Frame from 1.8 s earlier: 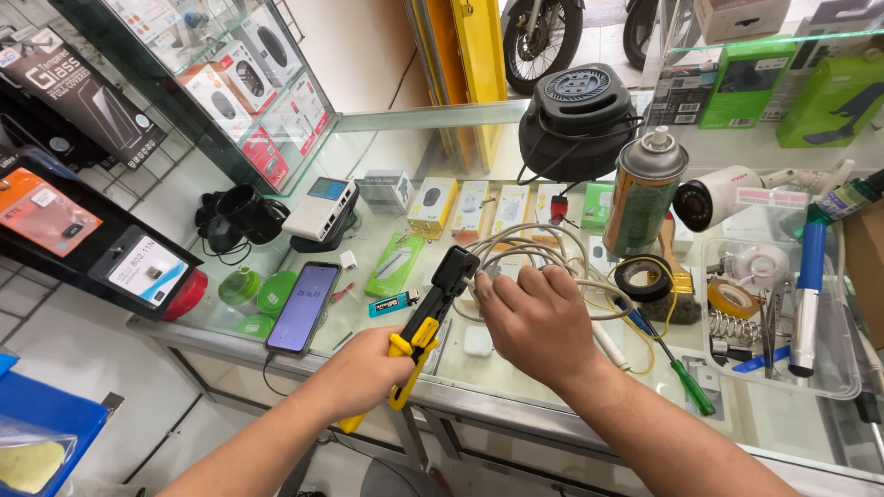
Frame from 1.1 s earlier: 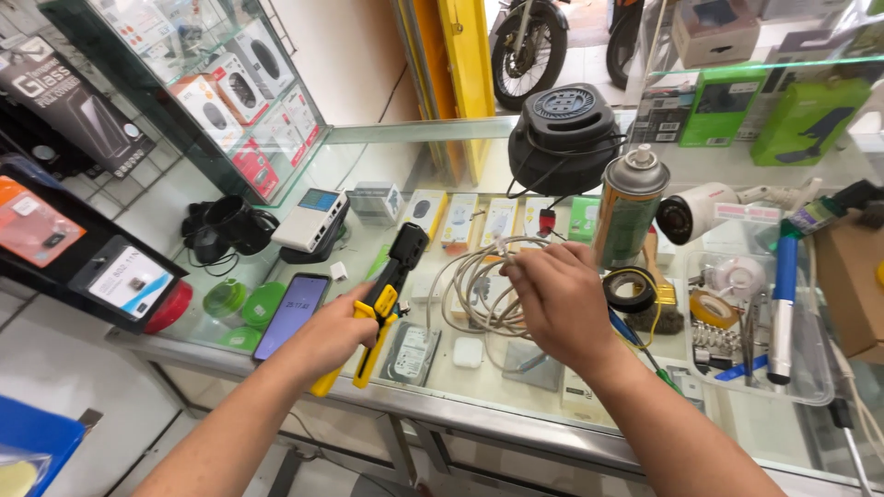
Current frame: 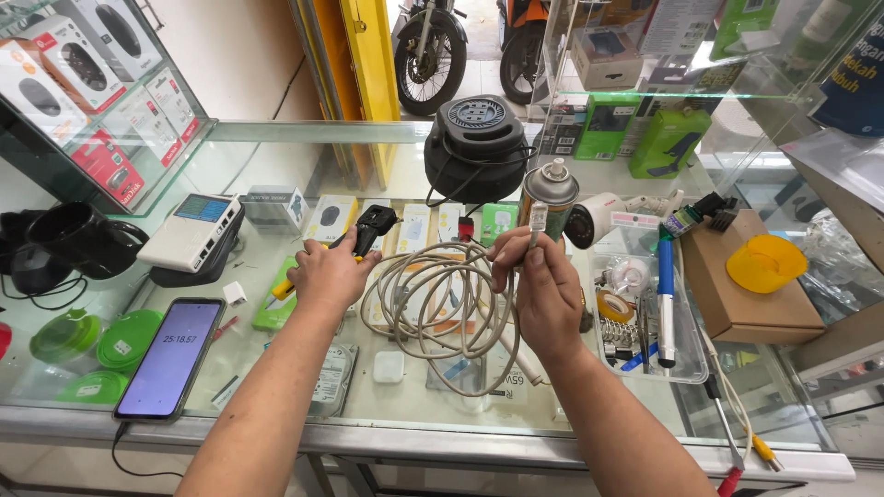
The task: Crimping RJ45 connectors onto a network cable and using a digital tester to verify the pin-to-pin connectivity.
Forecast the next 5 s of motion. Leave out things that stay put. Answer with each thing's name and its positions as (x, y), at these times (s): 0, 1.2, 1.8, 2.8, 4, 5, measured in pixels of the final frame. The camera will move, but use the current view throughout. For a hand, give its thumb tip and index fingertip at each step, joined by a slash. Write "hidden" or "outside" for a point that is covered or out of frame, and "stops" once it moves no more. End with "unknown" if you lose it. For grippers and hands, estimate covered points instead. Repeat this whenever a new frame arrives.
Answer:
coiled grey network cable: (445, 306) (409, 273) (439, 291) (430, 287) (422, 280) (344, 192)
left hand: (380, 249)/(350, 230) (452, 278)/(468, 265) (465, 269)/(467, 240) (387, 233)/(384, 233) (422, 266)/(401, 262) (343, 207)/(338, 197)
right hand: (538, 249)/(500, 263) (460, 287)/(459, 291) (498, 243)/(495, 238) (447, 278)/(482, 244) (466, 302)/(478, 291) (440, 292)/(438, 262)

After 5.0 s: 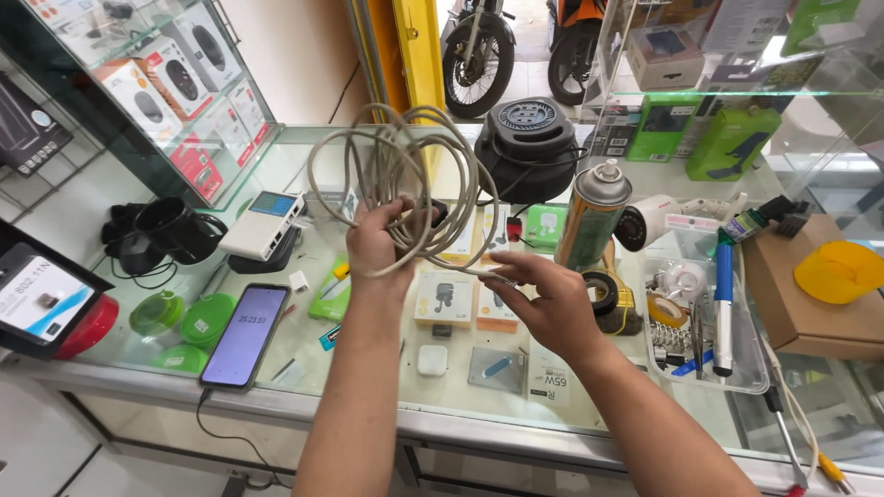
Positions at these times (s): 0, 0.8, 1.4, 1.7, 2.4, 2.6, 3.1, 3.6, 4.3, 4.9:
coiled grey network cable: (403, 186) (469, 295) (485, 314) (476, 316) (464, 322) (458, 323) (460, 321) (470, 340) stops
left hand: (401, 201)/(397, 192) (474, 275)/(468, 214) (491, 259)/(508, 246) (488, 263)/(504, 249) (500, 289)/(515, 283) (506, 299)/(516, 290) (497, 292)/(507, 294) (488, 276)/(489, 268) stops
right hand: (489, 282)/(489, 253) (537, 251)/(524, 235) (523, 267)/(506, 232) (524, 269)/(498, 239) (530, 283)/(520, 252) (522, 292)/(513, 269) (516, 289)/(515, 277) (531, 271)/(525, 265) (523, 279)/(527, 272) (523, 274)/(524, 269)

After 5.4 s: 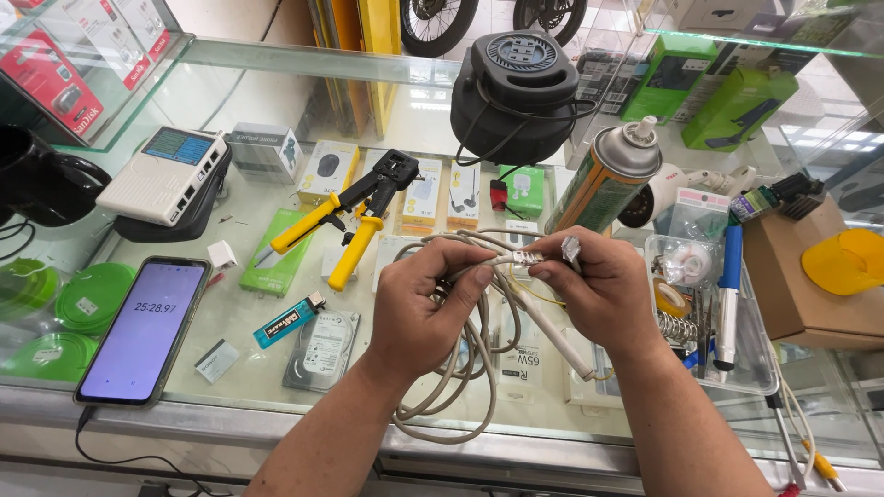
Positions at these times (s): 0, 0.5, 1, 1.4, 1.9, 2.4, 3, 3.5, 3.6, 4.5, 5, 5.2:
coiled grey network cable: (459, 351) (467, 339) (465, 344) (462, 318) (358, 359) (365, 372) (367, 372) (417, 362) (435, 343) (422, 335) (425, 339) (430, 336)
white digital cable tester: (163, 174) (163, 174) (163, 174) (163, 174) (163, 174) (169, 167) (209, 110) (445, 185) (454, 203) (430, 214) (436, 224) (446, 230)
left hand: (486, 263)/(493, 255) (470, 250)/(476, 240) (482, 272)/(483, 256) (439, 206)/(447, 197) (159, 254)/(173, 241) (201, 182)/(129, 169) (248, 110)/(151, 102) (426, 177)/(447, 147) (424, 173)/(449, 157) (411, 191)/(434, 167) (419, 202)/(439, 165) (430, 214)/(450, 183)
right hand: (530, 264)/(530, 255) (555, 252)/(547, 218) (576, 242)/(540, 234) (603, 214)/(600, 205) (608, 229)/(613, 215) (533, 263)/(513, 244) (526, 253)/(517, 243) (532, 264)/(521, 258) (519, 273)/(505, 270) (495, 290)/(498, 261) (498, 287)/(507, 264) (509, 269)/(522, 251)

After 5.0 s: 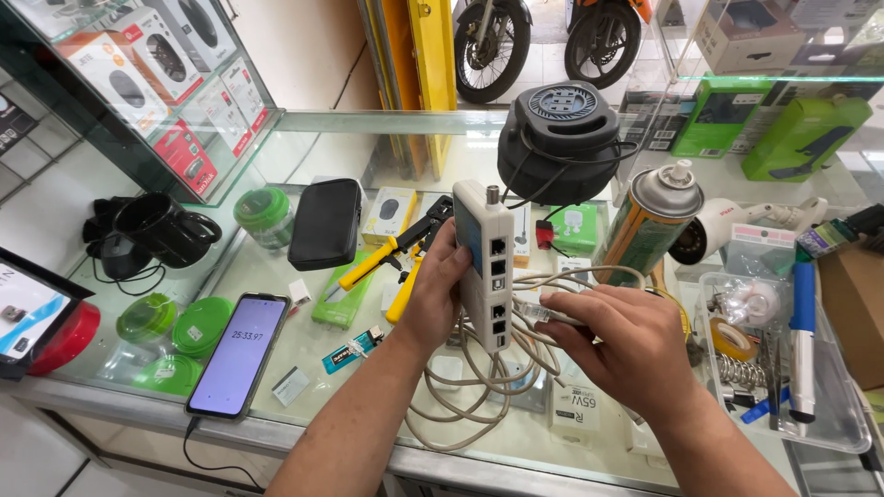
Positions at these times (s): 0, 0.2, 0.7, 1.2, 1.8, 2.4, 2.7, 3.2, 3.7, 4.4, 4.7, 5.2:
coiled grey network cable: (472, 373) (476, 371) (475, 375) (485, 375) (490, 370) (514, 384) (507, 384) (510, 382) (497, 379) (498, 384) (493, 385) (488, 371)
white digital cable tester: (483, 266) (492, 272) (492, 275) (505, 272) (457, 268) (513, 293) (524, 299) (501, 293) (502, 297) (498, 303) (500, 300) (485, 273)
left hand: (466, 248)/(486, 214) (476, 259)/(496, 229) (474, 257)/(500, 225) (492, 277)/(495, 238) (467, 283)/(437, 240) (493, 320)/(499, 301) (503, 324)/(508, 295) (501, 315)/(510, 281) (500, 312)/(511, 282) (478, 328)/(491, 219) (481, 332)/(498, 226) (475, 294)/(466, 224)
right hand: (540, 326)/(548, 304) (550, 309)/(562, 292) (549, 314)/(560, 297) (565, 306)/(569, 300) (571, 325)/(571, 316) (577, 339)/(580, 326) (564, 335)/(575, 323) (568, 303)/(576, 303) (551, 315)/(565, 306) (552, 324)/(556, 323) (557, 313)/(550, 321) (561, 311)/(576, 260)

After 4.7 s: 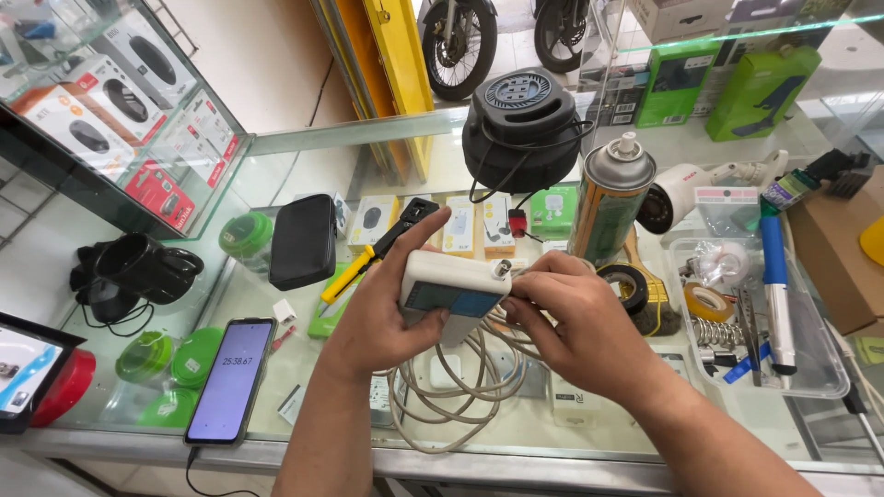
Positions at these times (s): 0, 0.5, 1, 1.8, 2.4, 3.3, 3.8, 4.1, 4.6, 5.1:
coiled grey network cable: (456, 376) (448, 363) (415, 370) (467, 328) (492, 296) (509, 303) (500, 298) (500, 301) (474, 335) (474, 337)
white digital cable tester: (453, 293) (434, 268) (409, 276) (370, 271) (391, 283) (402, 288) (401, 290) (403, 294) (400, 294) (408, 297)
left hand: (440, 326)/(442, 221) (428, 290)/(409, 223) (403, 293)/(389, 218) (344, 248)/(338, 186) (366, 251)/(384, 199) (382, 265)/(382, 197) (386, 272)/(378, 195) (393, 271)/(387, 199) (389, 273)/(391, 207) (397, 271)/(393, 199)
right hand: (510, 298)/(505, 306) (509, 295)/(520, 244) outside (399, 386)/(383, 380) (449, 354)/(435, 340) (451, 338)/(451, 344) (451, 335)/(450, 343) (447, 340)/(451, 348) (477, 284)/(472, 268) (472, 281)/(472, 276)

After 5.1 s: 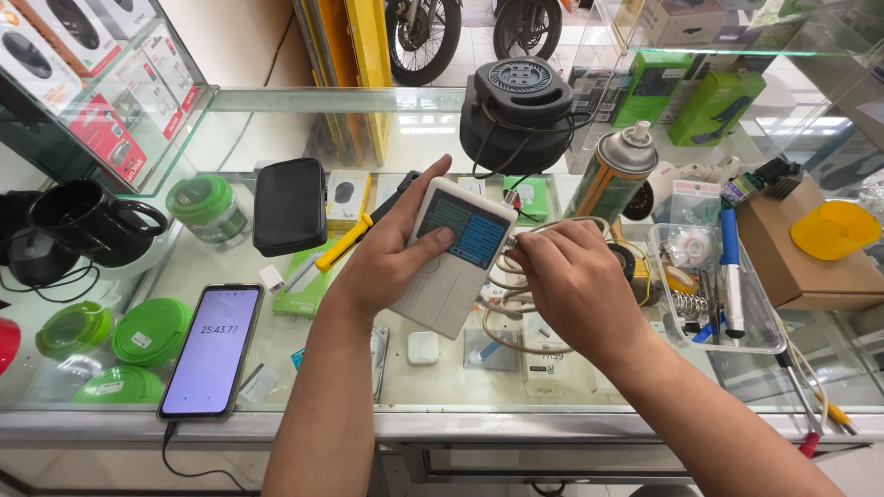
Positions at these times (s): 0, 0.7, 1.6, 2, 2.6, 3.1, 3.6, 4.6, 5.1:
coiled grey network cable: (518, 297) (533, 291) (563, 300) (562, 300) (557, 297) (557, 301) stops
white digital cable tester: (453, 257) (457, 252) (491, 267) stops
left hand: (447, 230)/(442, 159) (431, 258)/(432, 150) (461, 275)/(468, 170) (469, 280)/(471, 168) (467, 277)/(465, 160) (460, 283)/(463, 169) (450, 269)/(474, 173) (447, 260)/(472, 173) (450, 255)/(472, 166)
right hand: (514, 245)/(515, 240) (516, 234)/(505, 239) (546, 251)/(529, 261) (544, 248)/(535, 261) (543, 246)/(528, 259) (544, 252)/(527, 267) (542, 254)/(535, 276) (546, 255)/(529, 263) (542, 258)/(526, 264)

